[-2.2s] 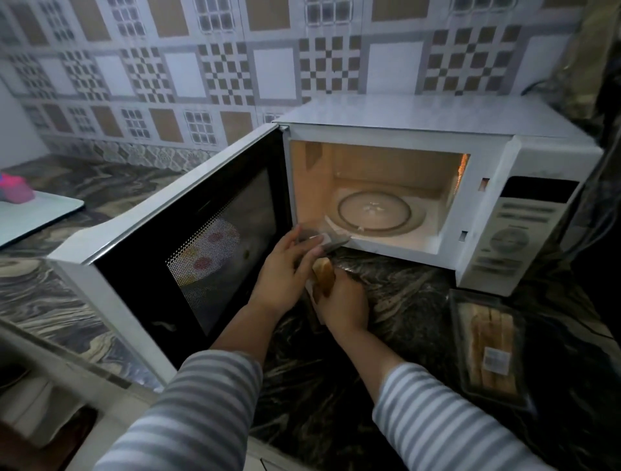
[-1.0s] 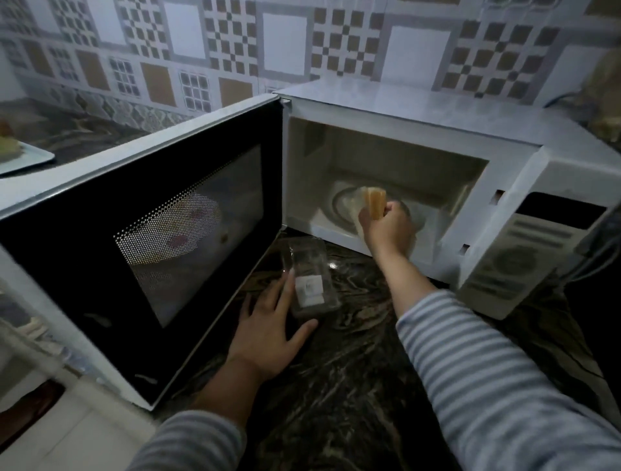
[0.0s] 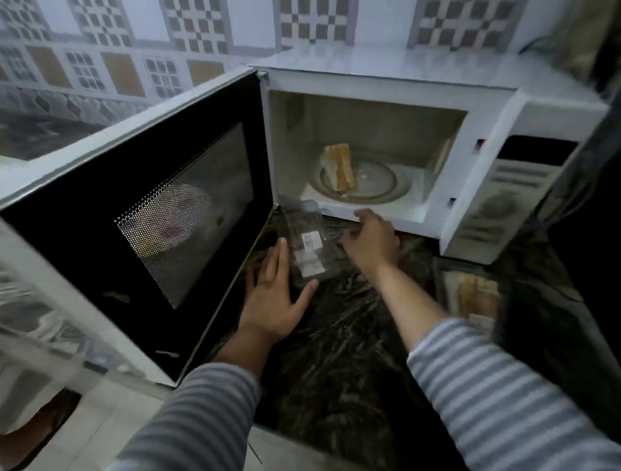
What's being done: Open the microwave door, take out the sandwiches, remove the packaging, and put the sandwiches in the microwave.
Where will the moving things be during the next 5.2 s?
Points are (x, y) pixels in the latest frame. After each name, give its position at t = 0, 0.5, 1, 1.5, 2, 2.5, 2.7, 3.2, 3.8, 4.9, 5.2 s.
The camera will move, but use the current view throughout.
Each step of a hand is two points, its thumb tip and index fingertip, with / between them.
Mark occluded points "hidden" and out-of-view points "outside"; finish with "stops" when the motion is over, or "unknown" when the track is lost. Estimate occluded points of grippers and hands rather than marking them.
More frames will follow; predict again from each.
triangular sandwich: (473, 299) (473, 299) (460, 315) (383, 294) (382, 297) (392, 303) (390, 301) (386, 285) (390, 280) (456, 263) (422, 199)
clear plastic sandwich box: (472, 301) (488, 309) (460, 319) (384, 295) (382, 297) (391, 301) (389, 295) (390, 256) (398, 248) (373, 268) (373, 268)
left hand: (315, 278)/(281, 236) (430, 344)/(418, 287) (451, 363)/(429, 301) (391, 333)/(353, 269) (386, 337)/(354, 274) (382, 339)/(358, 275) (392, 331)/(360, 273) (388, 229)/(386, 227) (397, 229)/(395, 230) (357, 306)/(355, 300) (354, 292)/(350, 295)
right hand: (347, 228)/(353, 212) (454, 323)/(439, 307) (470, 361)/(453, 350) (406, 327)/(395, 330) (403, 329)/(396, 333) (409, 331)/(400, 332) (415, 327)/(402, 318) (368, 294)/(395, 279) (376, 287)/(396, 283) (440, 266)/(455, 276) (410, 207)/(421, 216)

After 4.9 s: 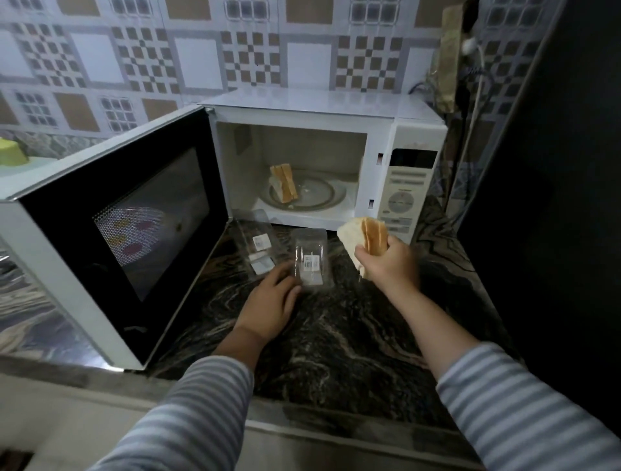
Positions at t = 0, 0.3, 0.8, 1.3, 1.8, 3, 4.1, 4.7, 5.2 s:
triangular sandwich: (364, 240) (338, 198) (317, 182) (311, 176) (314, 184) stops
clear plastic sandwich box: (258, 245) (258, 245) (258, 245) (258, 245) (258, 245) (258, 245) (262, 241) (274, 271) (276, 271)
clear plastic sandwich box: (310, 258) (310, 258) (310, 258) (310, 258) (314, 257) (343, 275) (353, 275) (353, 275) (346, 278)
left hand: (299, 287)/(299, 285) (297, 278)/(295, 281) (303, 274)/(298, 258) (303, 275)/(298, 261) (301, 278)/(297, 267) (320, 306)/(319, 283) (266, 256)/(240, 238) (261, 304)/(261, 277) (280, 256)/(263, 228)
right hand: (356, 246)/(369, 253) (332, 205)/(343, 212) (308, 185)/(323, 191) (307, 184)/(325, 186) (331, 243)/(335, 229) (354, 306)/(355, 298) (283, 250)/(277, 255) (297, 292)/(290, 284) (327, 259)/(336, 238)

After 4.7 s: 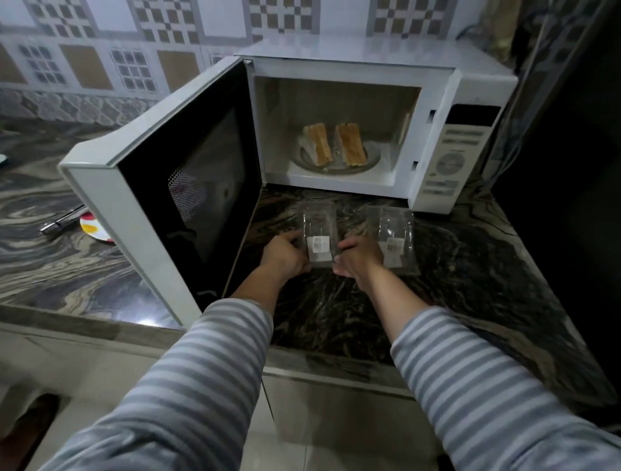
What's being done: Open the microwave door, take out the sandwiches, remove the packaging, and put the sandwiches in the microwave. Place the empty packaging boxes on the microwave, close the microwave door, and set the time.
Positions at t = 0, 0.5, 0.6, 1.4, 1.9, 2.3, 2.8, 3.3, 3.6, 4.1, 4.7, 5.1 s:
clear plastic sandwich box: (319, 236) (324, 236) (326, 236) (325, 156) outside (349, 26) (341, 23) stops
clear plastic sandwich box: (393, 241) (389, 242) (389, 241) (402, 159) (416, 5) (396, 30) (404, 25) stops
microwave door: (189, 189) (189, 189) (189, 189) (189, 189) (189, 189) (189, 189) (197, 179) (205, 169) (195, 208) (243, 187) (320, 147) (329, 138)
left hand: (308, 269)/(303, 242) (329, 221)/(309, 192) (335, 219)/(316, 192) (349, 166)/(325, 116) outside (365, 14)/outside outside (239, 3)/(248, 10) (182, 57)/(211, 71) (250, 74)/(270, 72) (352, 89)/(343, 53) (361, 85)/(349, 42)
right hand: (343, 257)/(338, 249) (378, 223)/(386, 202) (375, 230)/(394, 204) (388, 161)/(430, 112) outside (387, 12)/outside (377, 3)/outside (213, 66)/(254, 53) (99, 111)/(157, 98) (228, 118)/(260, 102) (419, 84)/(430, 54) (419, 75)/(433, 46)

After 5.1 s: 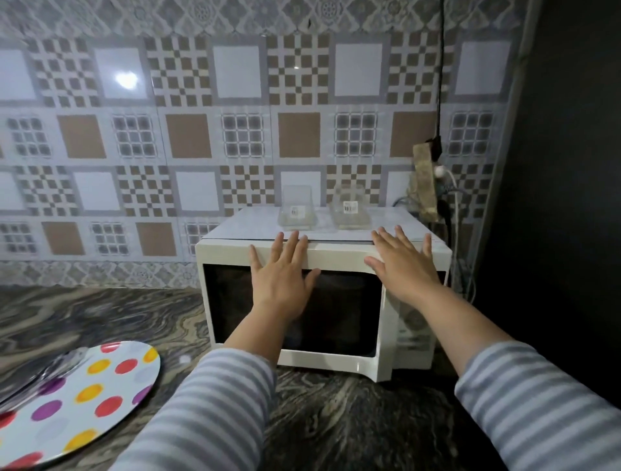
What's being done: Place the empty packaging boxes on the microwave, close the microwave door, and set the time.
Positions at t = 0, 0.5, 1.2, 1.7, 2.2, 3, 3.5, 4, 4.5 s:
left hand: (317, 263)/(303, 229) (326, 260)/(310, 225) (326, 256)/(307, 231) (321, 269)/(308, 233) (371, 408)/(356, 375) stops
right hand: (368, 252)/(374, 227) (357, 257)/(370, 228) (362, 251)/(372, 231) (370, 261)/(378, 230) (403, 373)/(416, 341) (412, 358)/(423, 321) (409, 358)/(420, 321) (390, 409)/(393, 383) (391, 409)/(392, 384)

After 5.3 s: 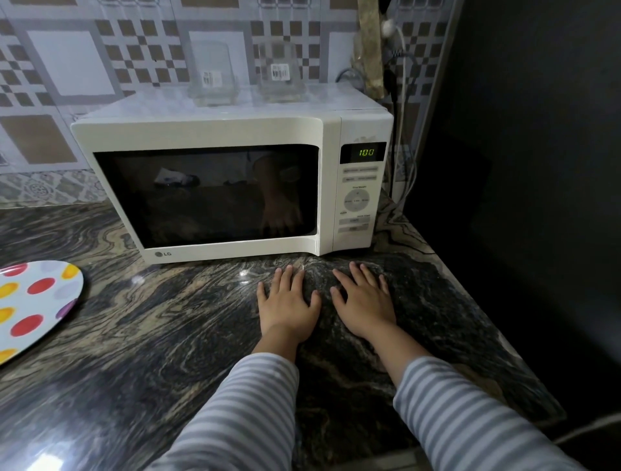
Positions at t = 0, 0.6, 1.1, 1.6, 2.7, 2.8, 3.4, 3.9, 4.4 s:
microwave door: (213, 194) (213, 194) (213, 194) (213, 194) (218, 193) (219, 193) (217, 194) (212, 209) (174, 241)
left hand: (315, 288)/(300, 264) (315, 288)/(300, 264) (316, 286)/(300, 263) (307, 275)/(290, 249) (336, 151)/(292, 103) (337, 152)/(293, 103) (337, 156)/(293, 104) (323, 186)/(285, 113) (305, 243)/(243, 136)
right hand: (332, 285)/(336, 265) (349, 259)/(357, 229) (349, 247)/(356, 218) (356, 222)/(363, 188) (343, 124)/(341, 98) (344, 122)/(341, 98) (345, 121)/(341, 99) (327, 108)/(330, 100) (281, 162)/(292, 136)

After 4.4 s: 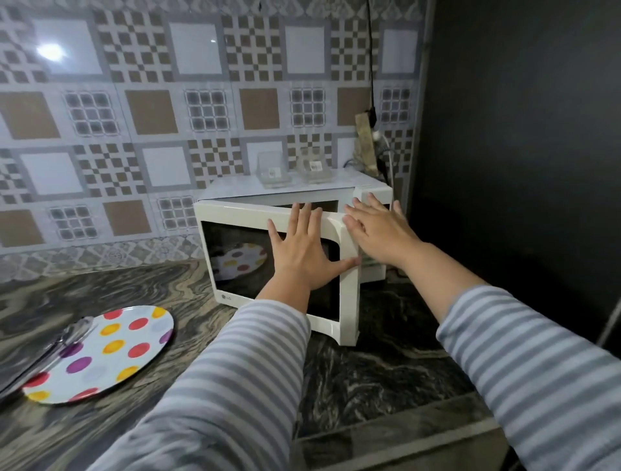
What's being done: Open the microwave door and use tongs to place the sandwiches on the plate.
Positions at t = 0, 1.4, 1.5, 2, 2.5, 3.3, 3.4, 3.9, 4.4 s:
microwave door: (270, 269) (165, 335) (164, 333) (189, 305) stops
polka dot plate: (102, 352) (102, 352) (102, 352) (102, 352) (102, 352) (107, 354) (107, 354) (76, 372) outside
metal tongs: (47, 358) (47, 358) (47, 358) (47, 358) (47, 358) (70, 365) (70, 364) (40, 384) outside
left hand: (362, 256)/(318, 204) (102, 370)/(100, 280) (65, 384)/(66, 303) outside (27, 363)/(34, 346) (47, 357)/(63, 343) (47, 360)/(62, 344) (26, 378)/(28, 356) outside
right hand: (346, 215)/(344, 202) (79, 270)/(157, 264) (60, 283)/(127, 253) (61, 381)/(93, 360) (138, 342)/(161, 324) (134, 346)/(161, 327) (134, 347)/(160, 327) (110, 362)/(142, 335) (43, 469)/(91, 410)

